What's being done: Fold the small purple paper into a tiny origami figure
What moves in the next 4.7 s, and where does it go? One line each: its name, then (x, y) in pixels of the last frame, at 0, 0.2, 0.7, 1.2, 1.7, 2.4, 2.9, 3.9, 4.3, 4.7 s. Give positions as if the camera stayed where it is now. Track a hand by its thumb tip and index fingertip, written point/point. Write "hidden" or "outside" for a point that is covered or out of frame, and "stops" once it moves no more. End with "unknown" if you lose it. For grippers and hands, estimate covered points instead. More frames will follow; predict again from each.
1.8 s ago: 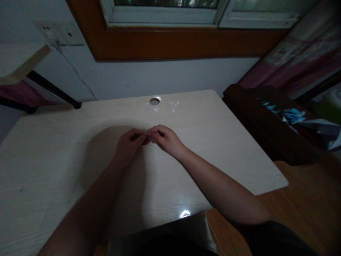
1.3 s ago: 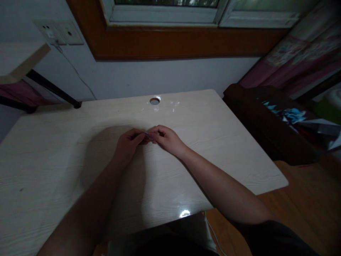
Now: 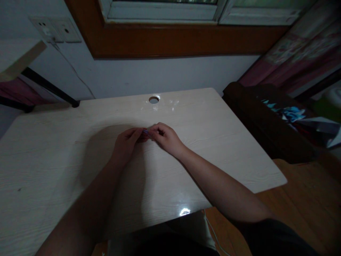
left hand: (142, 129)/(146, 131) (147, 132)/(147, 131) (146, 133)/(147, 132) (146, 132)/(146, 132) (144, 131)/(145, 131) (146, 134)/(146, 132) (145, 133)/(145, 132) (145, 132)/(145, 134) (145, 132)/(148, 136) (147, 133)/(148, 138)
right hand: (149, 132)/(149, 134) (149, 133)/(149, 134) (148, 134)/(149, 134) (148, 134)/(149, 134) (149, 133)/(149, 133) (151, 134)/(149, 134) (151, 133)/(149, 133) (149, 133)/(150, 127) stops

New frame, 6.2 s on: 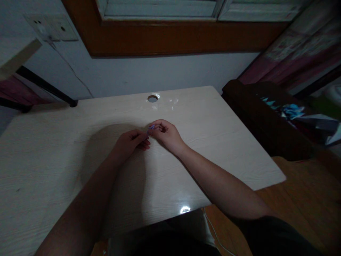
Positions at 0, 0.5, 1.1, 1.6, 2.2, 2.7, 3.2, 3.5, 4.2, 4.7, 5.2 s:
right hand: (149, 132)/(151, 128) (150, 131)/(151, 127) (149, 132)/(149, 125) (149, 130)/(151, 125) (152, 127)/(156, 122) (148, 131)/(151, 125) (150, 130)/(152, 125) (152, 126)/(152, 122) (149, 130)/(152, 122) (152, 126)/(155, 119) (152, 124)/(152, 121)

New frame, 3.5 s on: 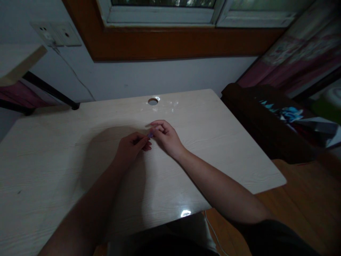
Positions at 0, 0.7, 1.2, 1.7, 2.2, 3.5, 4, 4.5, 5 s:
small purple folded paper: (151, 134) (152, 130) (149, 130) (147, 129) (147, 130) (148, 128) (147, 130) (145, 131) (144, 133)
left hand: (149, 138)/(148, 141) (148, 136)/(147, 141) (147, 135)/(146, 139) (145, 134)/(146, 138) (146, 134)/(146, 139) (146, 135)/(146, 139) (147, 137)/(144, 134) (145, 136)/(140, 132) (145, 137)/(140, 134)
right hand: (152, 129)/(152, 125) (150, 133)/(153, 125) (153, 129)/(155, 123) (153, 128)/(152, 124) (149, 133)/(149, 133) (150, 130)/(150, 131) (149, 133)/(148, 133) (147, 134)/(148, 132) (147, 135)/(149, 131)

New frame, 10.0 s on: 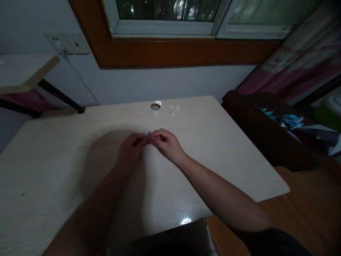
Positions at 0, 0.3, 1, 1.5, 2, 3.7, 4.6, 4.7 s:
left hand: (147, 140)/(147, 140) (150, 143)/(150, 143) (151, 143)/(150, 145) (151, 144)/(150, 146) (154, 145)/(151, 148) (150, 142)/(148, 145) (147, 141)/(146, 140) (148, 142)/(147, 140)

